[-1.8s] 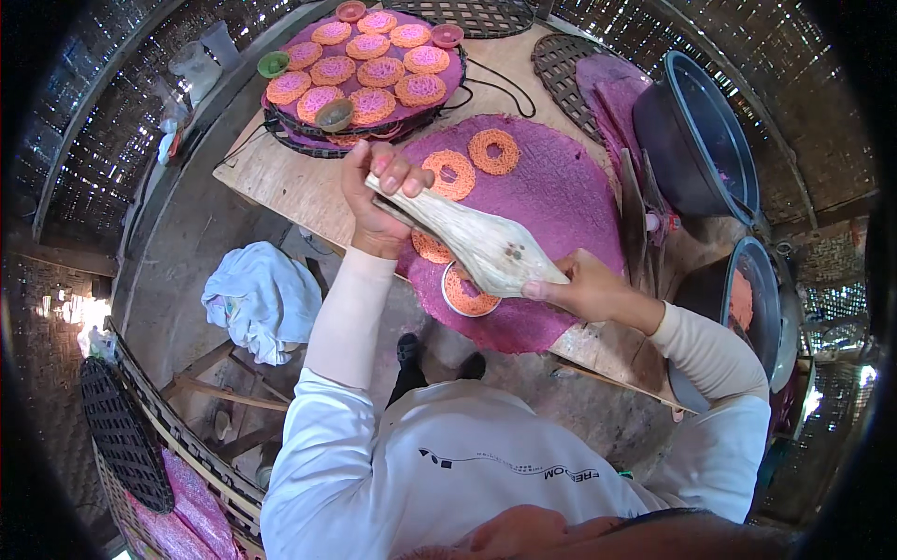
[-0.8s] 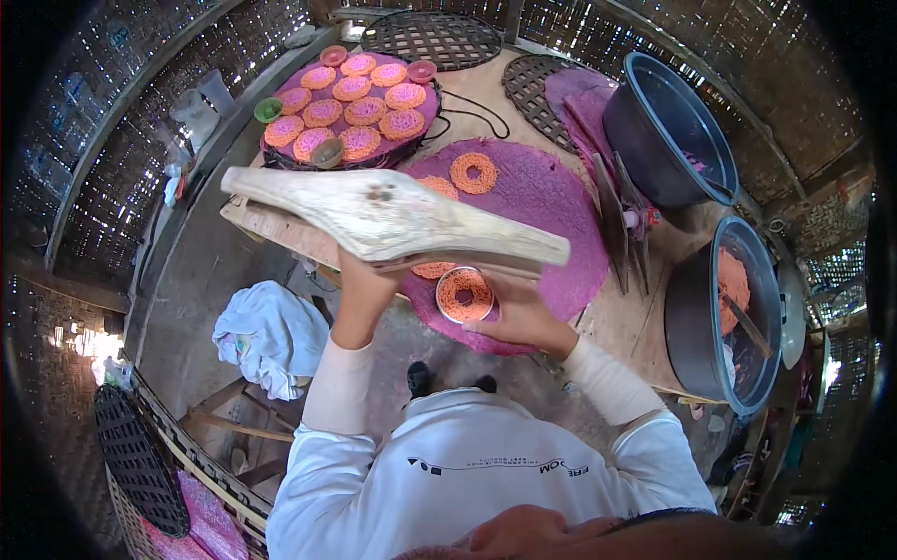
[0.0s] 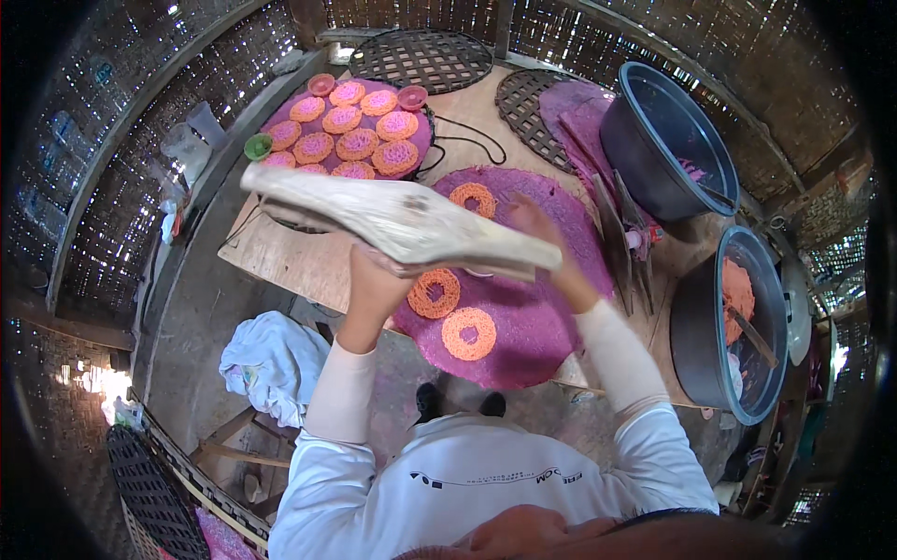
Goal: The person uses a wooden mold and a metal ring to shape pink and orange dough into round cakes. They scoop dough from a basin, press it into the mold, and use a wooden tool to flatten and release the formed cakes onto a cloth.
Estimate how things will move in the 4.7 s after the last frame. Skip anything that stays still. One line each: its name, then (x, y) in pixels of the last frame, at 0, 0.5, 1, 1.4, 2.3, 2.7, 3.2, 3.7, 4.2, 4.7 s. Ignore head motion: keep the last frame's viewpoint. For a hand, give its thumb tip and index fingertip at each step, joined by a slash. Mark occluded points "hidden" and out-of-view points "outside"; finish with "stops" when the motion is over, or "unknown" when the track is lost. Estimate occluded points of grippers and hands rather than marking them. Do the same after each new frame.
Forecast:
pale wooden press plunger: (411, 221) (521, 208) (497, 229) (514, 219) (520, 204) (355, 207) (296, 262) (410, 275) (629, 339) (817, 418)
wooden press mold with brass barrel: (406, 266) (493, 229) (477, 247) (490, 237) (491, 225) (365, 246) (315, 291) (395, 331) (601, 322) (676, 331)
white shaping ring: (481, 260) (480, 252) (480, 252) (480, 252) (480, 252) (481, 253) (526, 284) (510, 299) stops
left hand: (434, 251)/(419, 223) (369, 108)/(420, 106) (392, 146)/(395, 174) (407, 148)/(407, 176) (496, 209)/(497, 176) (400, 226)/(386, 214) (338, 266)/(321, 256) (438, 278)/(427, 252) (599, 299)/(600, 288) (664, 361)/(678, 344)
right hand: (517, 222)/(508, 200) (553, 232)/(546, 265) (521, 237)/(544, 276) (536, 228)/(568, 258) (549, 217)/(562, 263) (477, 279)/(493, 219) (514, 307)/(543, 243) (581, 274)/(596, 220) (706, 196)/(692, 186) (818, 394)/(839, 387)

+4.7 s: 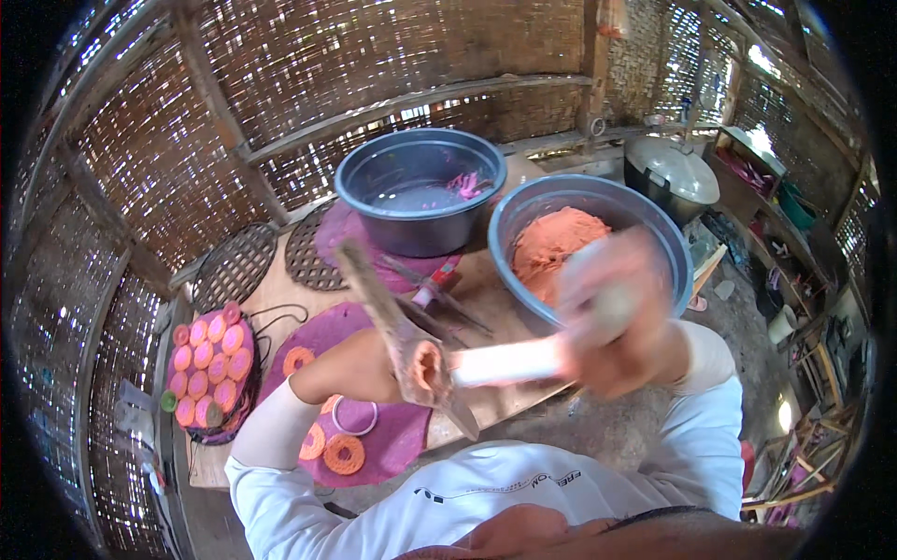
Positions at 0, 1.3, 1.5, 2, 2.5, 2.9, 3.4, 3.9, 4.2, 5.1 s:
pale wooden press plunger: (596, 329) (451, 212) (479, 187) (482, 240) (490, 225) (462, 259) (382, 184) (357, 239) (262, 293) (278, 300)
wooden press mold with brass barrel: (423, 367) (355, 224) (374, 226) (501, 338) (435, 287) (370, 194) (396, 238) (402, 280) (306, 305) (323, 302)
long dough spatula: hidden (595, 223) (597, 209) (581, 181) (575, 201) (580, 218) (605, 209) (469, 294) (434, 314) (427, 352)
left hand: (431, 396)/(439, 373) (388, 220)/(371, 193) (405, 217)/(384, 185) (510, 284)/(508, 278) (441, 234)/(429, 225) (377, 206)/(366, 169) (410, 225)/(392, 220) (400, 276)/(385, 246) (334, 290)/(300, 276) (322, 309)/(302, 275)
right hand: (572, 302)/(595, 262) (633, 235)/(622, 232) (635, 226)/(623, 215) (618, 190)/(611, 178) (603, 210)/(594, 194) (613, 212)/(602, 199) (633, 217)/(619, 206) (496, 305)/(482, 282) (490, 323)/(475, 295) (469, 376)/(457, 353)

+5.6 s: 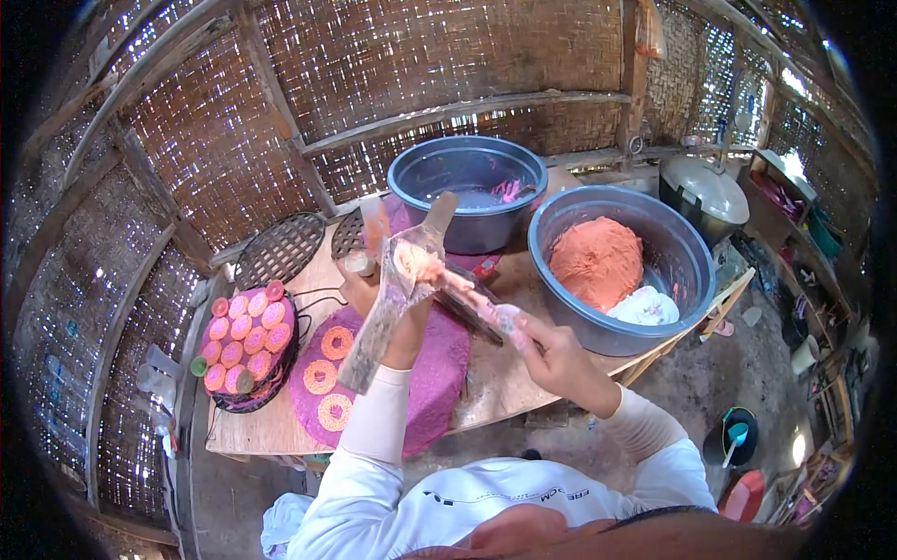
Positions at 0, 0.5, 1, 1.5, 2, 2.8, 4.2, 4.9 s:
pale wooden press plunger: (364, 255) (386, 260) (419, 357) (449, 335) (381, 390) (379, 358) (375, 373) (276, 364)
wooden press mold with brass barrel: (408, 267) (308, 267) (317, 308) (354, 360) (384, 414) (366, 378) (360, 389) (294, 388)
long dough spatula: (493, 312) (607, 264) stops
left hand: (410, 259)/(391, 255) (347, 256)/(325, 249) (344, 325)/(344, 294) (386, 370)/(375, 357) (411, 430)/(407, 394) (278, 333)/(294, 341) (291, 350)/(304, 364) (314, 376)/(299, 362)
right hand: (518, 336)/(508, 311) (619, 266)/(621, 266) (465, 307)/(395, 343) (432, 353)/(444, 310) (383, 436)/(382, 364) (408, 361)/(438, 380) (398, 375)/(451, 376) (406, 414)/(384, 367)

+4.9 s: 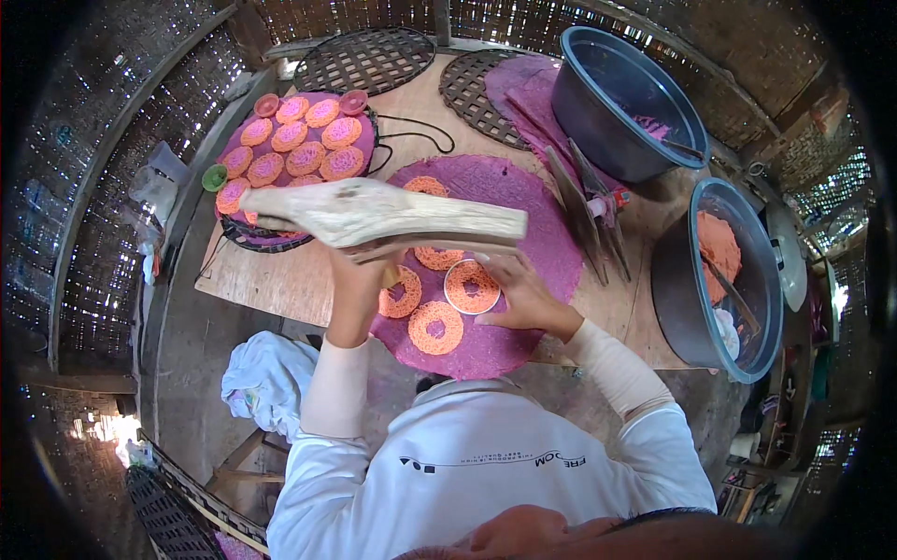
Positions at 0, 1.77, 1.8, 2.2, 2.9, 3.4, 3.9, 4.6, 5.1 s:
pale wooden press plunger: (350, 210) (769, 368) (792, 365) (786, 230) (739, 207) (720, 204) (696, 195) (701, 175) (677, 146)
wooden press mold with brass barrel: (367, 253) (636, 322) (644, 311) (733, 229) (715, 229) (693, 220) (660, 210) (652, 206) (679, 209)
white shaping ring: (472, 287) (497, 338) stops
long dough spatula: (730, 291) (730, 291) (730, 291) (737, 286) (747, 278) (695, 272) (695, 272) (704, 269) (782, 306)
left hand: (405, 246)/(387, 218) (632, 347)/(639, 320) (641, 340)/(648, 315) (754, 215)/(755, 175) (730, 228)/(721, 196) (710, 215)/(699, 189) (673, 205)/(675, 183) (666, 189)/(659, 165) (689, 188)/(677, 166)
right hand: (481, 320)/(478, 254) (766, 349)/(781, 335) (792, 347)/(807, 337) (802, 250)/(794, 241) (744, 307)/(744, 297) (696, 288)/(696, 284) (691, 294)/(689, 290) (699, 294)/(696, 290) (781, 329)/(775, 314)

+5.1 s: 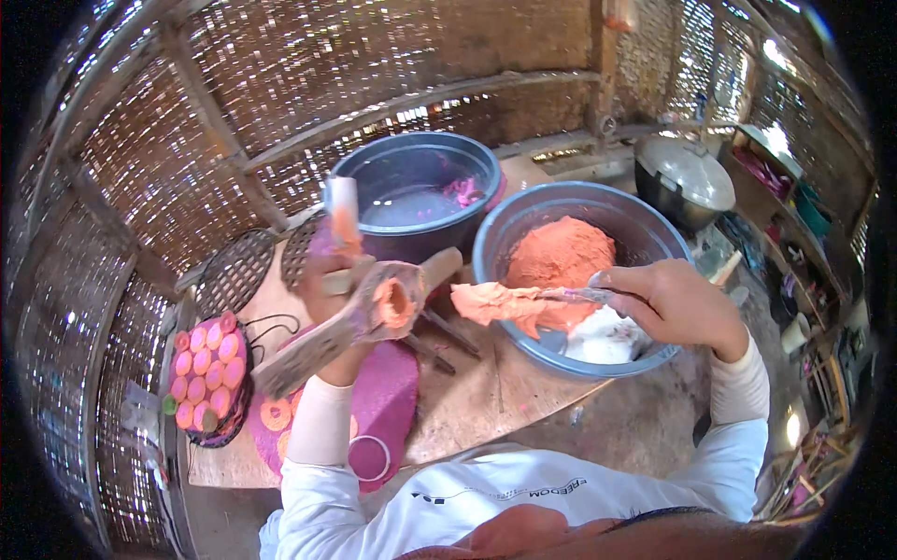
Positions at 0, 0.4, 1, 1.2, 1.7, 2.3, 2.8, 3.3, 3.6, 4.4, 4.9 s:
pale wooden press plunger: (345, 259) (306, 309) (245, 301) (242, 311) (257, 302) (264, 307) (318, 352) (379, 430) (338, 409) (331, 433) (388, 316)
wooden press mold with brass barrel: (388, 301) (350, 341) (277, 344) (265, 343) (290, 330) (311, 323) (222, 338) (260, 369) (284, 430) (298, 452) (342, 327)
long dough spatula: (568, 295) (407, 339) (318, 357) (335, 391) (372, 375) (393, 376) (569, 306) (585, 320) stops
left hand: (383, 279)/(363, 270) (369, 343)/(341, 308) (249, 336)/(258, 317) (262, 338)/(259, 320) (266, 330)/(281, 309) (317, 316)/(285, 301) (249, 338)/(241, 316) (268, 377)/(273, 355) (311, 438)/(294, 421) (318, 463)/(293, 444) (380, 499)/(383, 497)
right hand: (611, 307)/(599, 294) (442, 358)/(418, 330) (344, 400)/(323, 373) (365, 437)/(352, 414) (406, 412)/(397, 386) (422, 407)/(409, 381) (567, 297)/(572, 289) (409, 391)/(341, 406) (327, 431)/(330, 373) (350, 489)/(333, 474) (379, 398)/(373, 348)

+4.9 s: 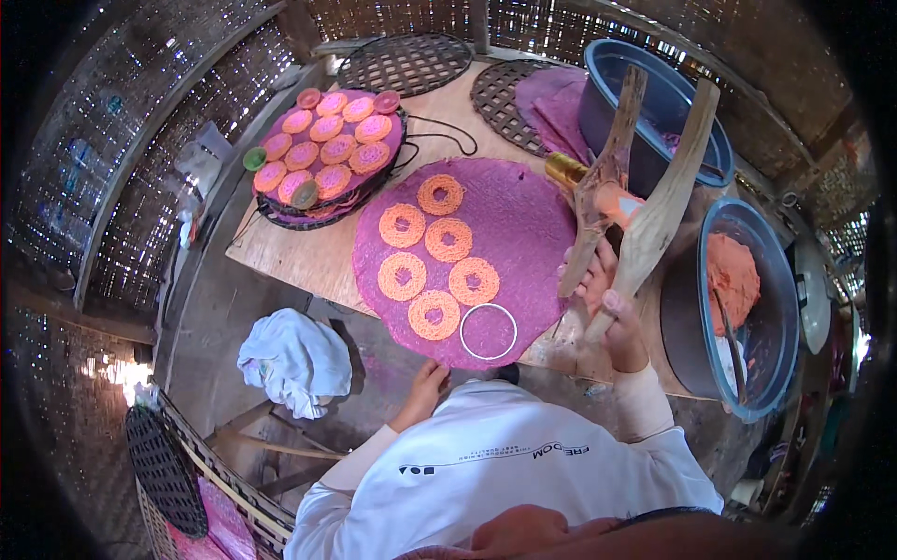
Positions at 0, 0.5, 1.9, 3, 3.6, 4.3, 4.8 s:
pale wooden press plunger: (656, 224) (643, 206) (389, 224) (412, 242) (398, 261) (281, 237) (277, 246)
wooden press mold with brass barrel: (597, 196) (589, 189) (351, 258) (388, 264) (377, 281) (290, 283) (291, 288)
white shaping ring: (488, 332) (488, 332) (488, 332) (488, 332) (488, 332) (407, 288) (464, 313)
left hand: (445, 368)/(448, 367) (418, 347)/(426, 343) (200, 224)/(253, 127) (294, 204)/(309, 189) (281, 219)/(305, 189) (319, 265)/(294, 242) (317, 275)/(290, 253)
right hand: (610, 296)/(592, 232) (609, 284)/(583, 228) (464, 260)/(469, 283) (448, 263)/(481, 275) (437, 283)/(466, 296) (399, 310)/(402, 256) (453, 343)/(455, 276)

